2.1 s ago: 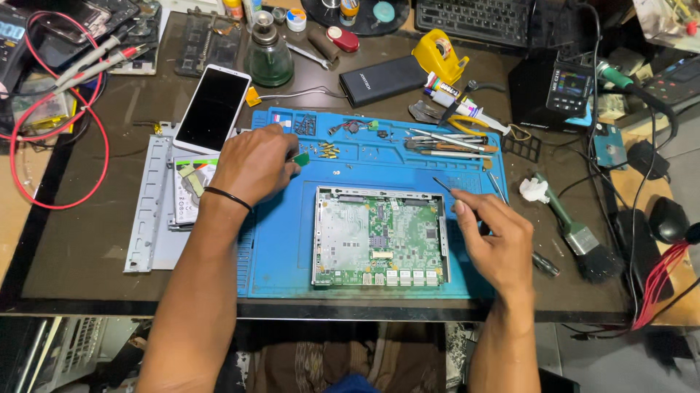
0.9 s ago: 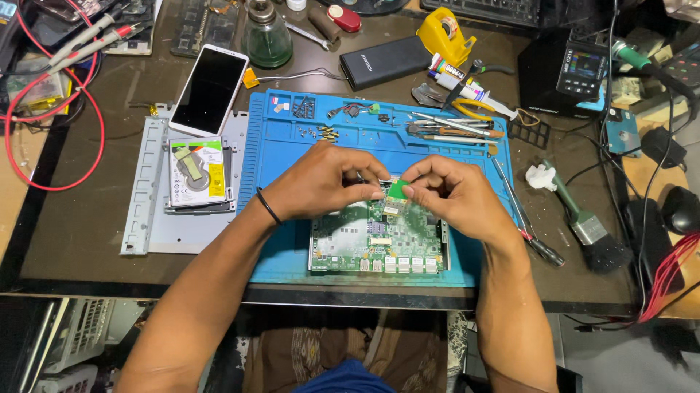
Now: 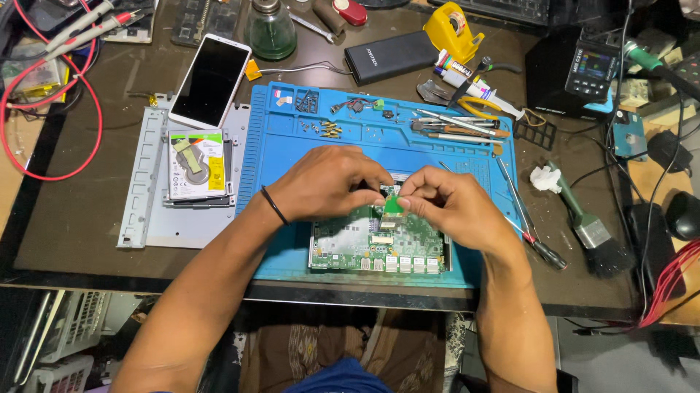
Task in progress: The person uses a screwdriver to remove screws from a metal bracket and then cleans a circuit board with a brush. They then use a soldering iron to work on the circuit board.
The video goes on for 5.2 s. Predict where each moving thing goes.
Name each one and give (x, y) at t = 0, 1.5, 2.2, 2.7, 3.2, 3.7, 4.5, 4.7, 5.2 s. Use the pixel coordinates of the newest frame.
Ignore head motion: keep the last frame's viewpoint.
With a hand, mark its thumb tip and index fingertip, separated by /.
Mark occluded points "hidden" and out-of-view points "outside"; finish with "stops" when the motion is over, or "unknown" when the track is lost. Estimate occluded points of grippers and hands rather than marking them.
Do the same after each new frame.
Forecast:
small green wireless card: (393, 206) (384, 222) stops
long screwdriver with red and black handle: (512, 225) (512, 225) (512, 225) (512, 225) (512, 225) (519, 213) (495, 197) (496, 197) (510, 210)
left hand: (381, 199)/(386, 189) (371, 205)/(371, 211) (367, 205)/(367, 214) (364, 202)/(357, 212) (306, 109)/(304, 106) (352, 133)/(351, 135) (347, 131)/(343, 126) (351, 122)/(343, 122) (349, 137)/(347, 129)
right hand: (405, 203)/(404, 197) (394, 248)/(399, 210) (384, 244)/(386, 208) (429, 206)/(434, 180) (496, 150)/(501, 145) (514, 212)/(527, 211) (493, 210)/(501, 213) (495, 213)/(502, 209) (512, 228)/(513, 220)

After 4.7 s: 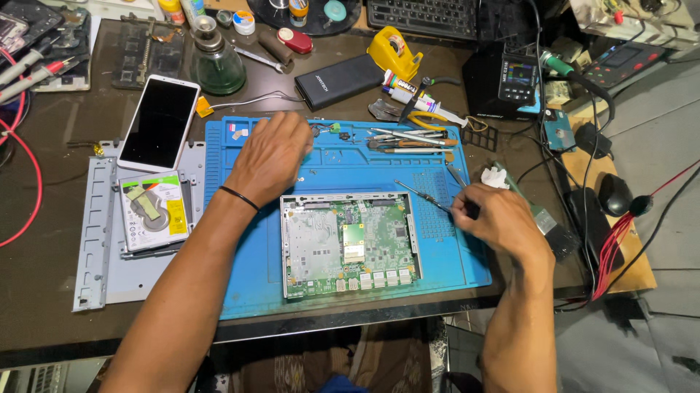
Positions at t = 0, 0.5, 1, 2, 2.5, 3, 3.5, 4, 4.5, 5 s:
long screwdriver with red and black handle: (448, 210) (461, 217) (462, 215) (430, 217) (465, 231) (451, 235) (459, 251) (481, 226) (489, 224) (488, 228)
left hand: (309, 148)/(301, 148) (309, 162)/(306, 155) (304, 151)/(307, 143) (304, 152)/(305, 140) (320, 172)/(323, 145) (324, 176)/(326, 151) (326, 182)/(327, 165) (329, 183)/(328, 164) (337, 194)/(337, 165) (342, 204)/(347, 180)
right hand: (455, 217)/(460, 212) (472, 229)/(472, 221) (471, 222)/(483, 218) (464, 253)/(462, 225) (552, 253)/(577, 250) (530, 252)/(562, 254) (538, 269)/(584, 262) (502, 215)/(531, 203) (468, 199)/(473, 192) (475, 203)/(482, 199)

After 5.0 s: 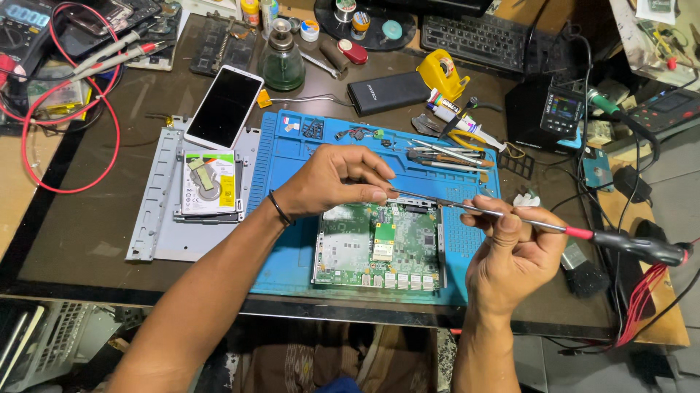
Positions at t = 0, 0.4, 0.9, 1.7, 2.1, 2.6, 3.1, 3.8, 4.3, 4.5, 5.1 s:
long screwdriver with red and black handle: (536, 224) (534, 226) (525, 163) (472, 146) (484, 144) (491, 145) (490, 146) (490, 148) (492, 150) (491, 151) (502, 158)
left hand: (384, 199)/(392, 178) (384, 197)/(390, 180) (366, 155)/(363, 154) (354, 158)/(354, 155) (361, 149)/(363, 147) (356, 153)/(355, 152) (370, 155)/(371, 152) (381, 165)/(383, 151) (380, 158)/(380, 152) (380, 158)/(380, 152) (383, 171)/(384, 143)
right hand: (514, 215)/(520, 213) (511, 219)/(519, 216) (500, 156)/(507, 153) (449, 145)/(453, 144) (470, 139)/(474, 138) (479, 137)/(482, 141) (476, 138)/(480, 142) (476, 139)/(478, 144) (478, 142)/(482, 146) (476, 144)/(480, 146) (489, 156)/(493, 151)

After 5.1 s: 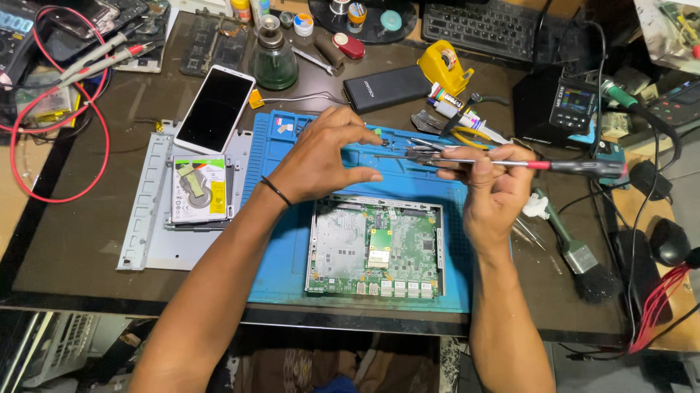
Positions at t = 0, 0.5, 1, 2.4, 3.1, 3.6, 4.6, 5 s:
long screwdriver with red and black handle: (503, 163) (521, 247) (499, 241) (479, 233) (475, 232) (440, 204) (439, 215) (442, 217)
left hand: (376, 176)/(377, 147) (392, 286)/(389, 244) (388, 273)/(380, 242) (384, 268)/(378, 249) (384, 268)/(379, 248) (377, 264)/(369, 257) (408, 231)/(393, 229) (413, 234)/(391, 229)
right hand: (489, 161)/(494, 154) (493, 245)/(507, 242) (464, 238)/(478, 236) (438, 234)/(450, 230) (434, 233)/(445, 229) (383, 217)/(402, 222) (444, 226)/(463, 156) (453, 201)/(480, 168)

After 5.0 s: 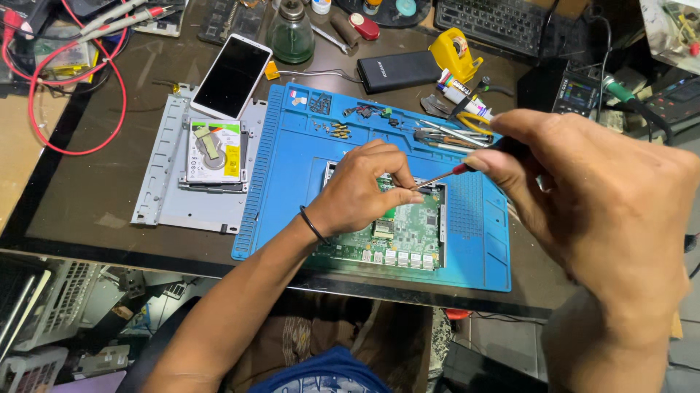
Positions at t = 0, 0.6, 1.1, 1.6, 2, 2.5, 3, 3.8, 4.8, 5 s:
long screwdriver with red and black handle: (462, 169) (457, 152) (457, 166) (456, 164) (450, 163) (448, 158) (440, 151) (668, 176) (474, 218) (473, 218)
left hand: (423, 201)/(404, 194) (428, 193)/(415, 172) (420, 190)/(422, 190) (416, 187)/(427, 189) (417, 190)/(419, 187) (415, 189)/(424, 186) (411, 181)/(415, 192) (380, 218)/(383, 194) (385, 246)/(381, 204) (388, 243)/(382, 203)
right hand: (474, 153)/(500, 124) (481, 130)/(498, 86) (461, 144)/(553, 148) (493, 175)/(476, 133) (481, 166)/(475, 127) (462, 149)/(505, 117) (464, 136)/(478, 101) (691, 253)/(683, 226) (484, 235)/(487, 228) (486, 235)/(488, 229)

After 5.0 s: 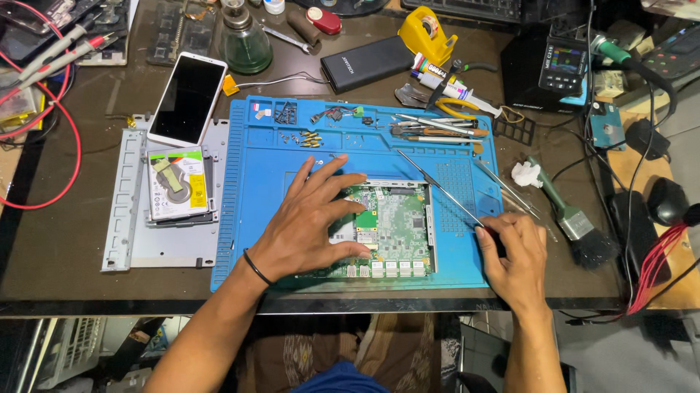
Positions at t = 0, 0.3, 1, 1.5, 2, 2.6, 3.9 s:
long screwdriver with red and black handle: (466, 211) (466, 212) (462, 221) (485, 176) (516, 227) stops
metal tweezers: (507, 189) (507, 189) (507, 189) (512, 178) (515, 168) (507, 158) (524, 168)
left hand: (372, 257)/(361, 214) (370, 237)/(364, 209) (365, 231)/(364, 211) (365, 230)/(362, 211) (364, 228)/(363, 209) (364, 227)/(361, 210) (295, 186)/(303, 171)
right hand: (479, 230)/(481, 224) (473, 224)/(475, 208) (455, 165)/(447, 173) (480, 183)/(486, 178) (509, 188)/(520, 184) (509, 173)/(520, 167) (429, 261)/(429, 231)

